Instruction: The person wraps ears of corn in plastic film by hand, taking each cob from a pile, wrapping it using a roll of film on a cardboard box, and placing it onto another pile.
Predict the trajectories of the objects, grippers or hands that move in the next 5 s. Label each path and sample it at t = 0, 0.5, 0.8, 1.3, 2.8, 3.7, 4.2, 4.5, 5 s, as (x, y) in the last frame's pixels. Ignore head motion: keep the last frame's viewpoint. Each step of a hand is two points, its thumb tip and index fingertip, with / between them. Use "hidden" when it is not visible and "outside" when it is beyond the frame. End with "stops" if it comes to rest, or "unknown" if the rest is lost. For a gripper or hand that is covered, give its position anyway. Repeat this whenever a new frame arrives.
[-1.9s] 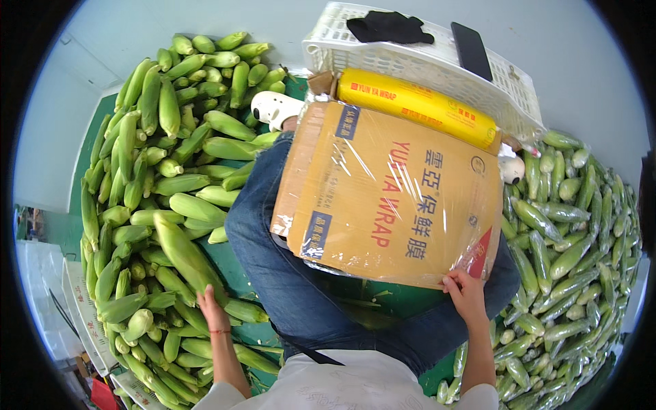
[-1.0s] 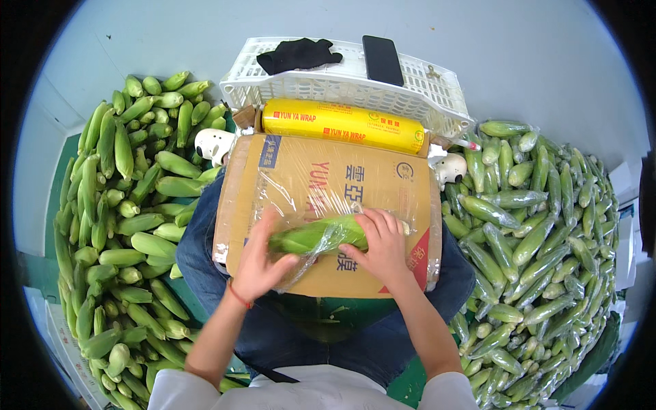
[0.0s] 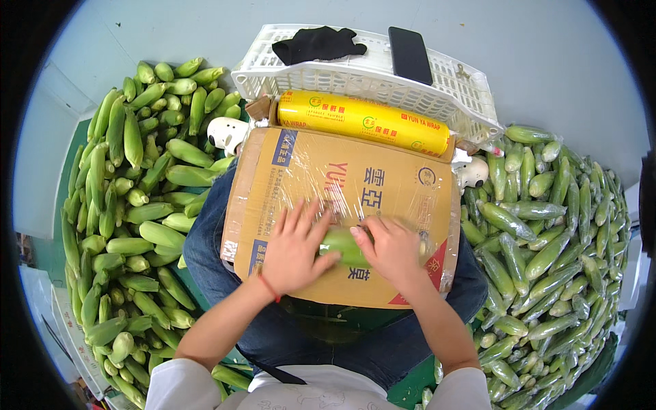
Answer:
green ear of corn: (346, 244) (347, 248) (338, 208) (366, 326) hidden hidden hidden hidden hidden
green ear of corn: (161, 235) (161, 235) (161, 235) (161, 235) (161, 235) (161, 235) (155, 228) (340, 248) (337, 224)
left hand: (329, 246)/(327, 214) (334, 251)/(329, 209) (336, 177)/(341, 147) (352, 279)/(364, 244) (327, 261)/(332, 230) (199, 255)/(191, 255) (166, 247)/(165, 237) (288, 275)/(297, 242) (281, 264)/(275, 245)
right hand: (350, 237)/(363, 228) (351, 268)/(352, 228) (352, 232)/(351, 192) (371, 332)/(353, 319) (587, 290)/(583, 261) (426, 288)/(424, 285) (416, 285)/(415, 282) (412, 294)/(412, 290) (364, 234)/(378, 211)

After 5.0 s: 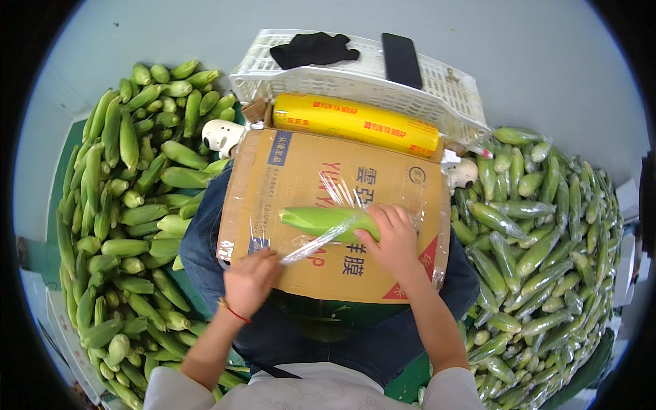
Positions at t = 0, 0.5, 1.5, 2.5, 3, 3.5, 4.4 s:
green ear of corn: (333, 223) (346, 263) (335, 312) (479, 287) hidden hidden hidden
left hand: (279, 263)/(272, 245) (333, 269)/(334, 234) (298, 255)/(305, 238) (364, 331)/(389, 291) (286, 165)/(282, 159) (242, 281)/(237, 278) (227, 279)/(219, 250)
right hand: (358, 233)/(372, 212) (353, 244)/(367, 235) (358, 301)/(307, 312) (476, 292)/(473, 283) (357, 235)/(375, 192) (429, 268)/(425, 266) (404, 287)/(398, 292)

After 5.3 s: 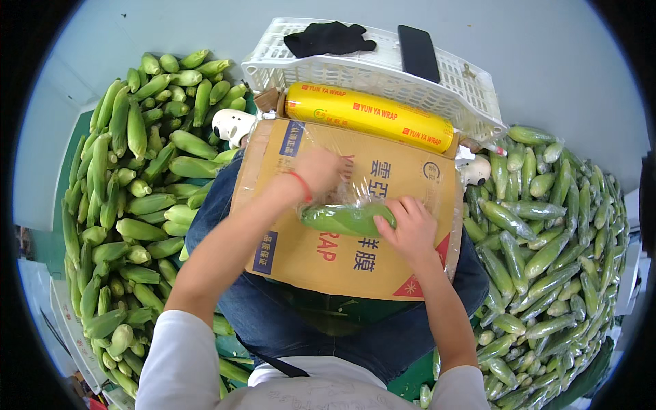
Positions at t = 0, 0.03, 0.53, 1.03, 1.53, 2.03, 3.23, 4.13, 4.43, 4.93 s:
green ear of corn: (351, 219) (355, 216) (354, 200) (362, 321) (344, 298) (408, 285) hidden hidden hidden hidden
left hand: (328, 174)/(328, 173) (342, 180)/(339, 180) (350, 175)/(359, 138) (369, 256)/(380, 225) (278, 256)/(293, 254) (384, 330)/(397, 282) (171, 342)/(158, 327) (204, 230)/(205, 209) (220, 263)/(233, 260) (220, 319)/(231, 318)
right hand: (377, 218)/(389, 208) (377, 215)/(389, 207) (365, 214)/(365, 180) (367, 324)/(358, 312) (370, 313)/(377, 283) (379, 309)/(376, 277) outside (514, 356)/(514, 347) (539, 275)/(531, 262) (419, 226)/(423, 221)

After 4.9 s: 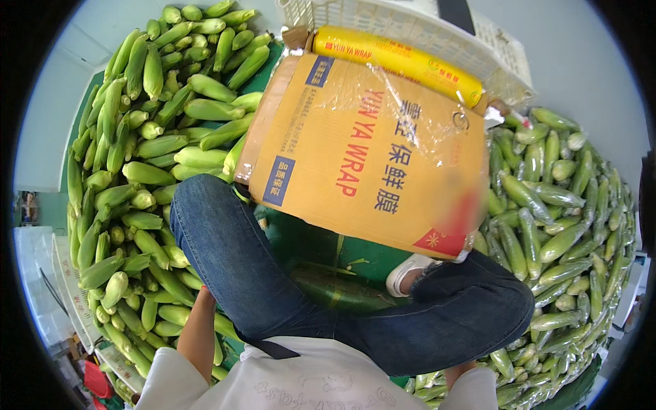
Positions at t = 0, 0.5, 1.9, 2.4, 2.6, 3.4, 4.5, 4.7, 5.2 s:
green ear of corn: hidden hidden (207, 235) (207, 235) (207, 235) (207, 235) (357, 240) (352, 206) (348, 232)
printed cardboard box: (364, 154) (364, 154) (364, 154) (363, 150) (345, 178) (355, 174) stops
yellow roll of plastic film: (398, 64) (398, 64) (398, 64) (392, 63) (372, 79) (381, 80) stops
left hand: (219, 272)/(231, 271) (225, 308)/(235, 310) (256, 243)/(255, 240) (258, 137)/(263, 130) (232, 169)/(236, 157) (247, 218)/(248, 211) (334, 242)/(352, 208) (321, 244)/(305, 201) (344, 212)/(351, 194)
right hand: (438, 186)/(442, 182) (434, 194)/(438, 191) (445, 289)/(450, 283) (455, 211)/(474, 213) (437, 236)/(464, 232) (446, 246)/(444, 245) (403, 269)/(411, 251) (368, 220)/(398, 189) (362, 254)/(376, 212)

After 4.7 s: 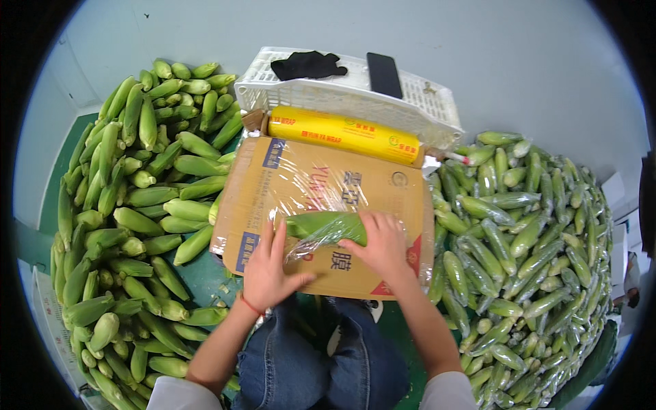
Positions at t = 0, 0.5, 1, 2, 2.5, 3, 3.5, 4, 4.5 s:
green ear of corn: (330, 229) (330, 249) (329, 255) (320, 269) (438, 265) hidden hidden hidden hidden
green ear of corn: (194, 245) (194, 245) (194, 245) (194, 245) (194, 245) (194, 245) (198, 257) (201, 265) (334, 244)
left hand: (307, 267)/(291, 231) (323, 240)/(327, 225) (322, 268)/(321, 233) (243, 199)/(252, 192) (367, 308)/(386, 255) (278, 202)/(277, 179) (248, 288)/(244, 286) (205, 276)/(194, 267) (334, 261)/(347, 229)
right hand: (344, 243)/(364, 213) (344, 272)/(350, 236) (337, 274)/(338, 236) (335, 273)/(301, 289) (401, 282)/(395, 253) (378, 247)/(386, 226) (404, 285)/(405, 287) (392, 291)/(394, 294) (382, 302)/(386, 294)

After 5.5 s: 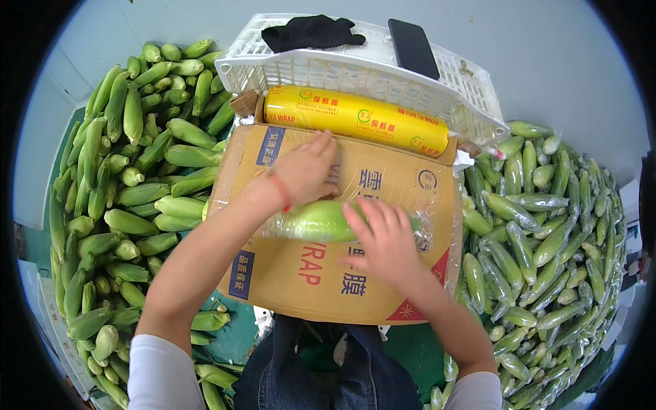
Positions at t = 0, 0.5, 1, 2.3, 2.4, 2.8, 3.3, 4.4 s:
green ear of corn: (328, 221) (348, 312) (317, 278) hidden hidden hidden hidden hidden
green ear of corn: (208, 196) (208, 196) (208, 196) (208, 196) (208, 196) (208, 196) (208, 196) (344, 265)
left hand: (333, 189)/(332, 144) (343, 208)/(348, 176) (241, 226)/(257, 223) (298, 161)/(293, 147) (291, 131)/(286, 131) (241, 295)/(239, 293) (208, 215)/(217, 220) (321, 294)/(340, 256)
right hand: (343, 244)/(357, 214) (364, 343)/(363, 304) (367, 313)/(376, 266) (402, 221)/(406, 213) (403, 218)/(410, 210) (435, 306)/(433, 307) (418, 308)/(418, 311) (412, 295)/(414, 271)

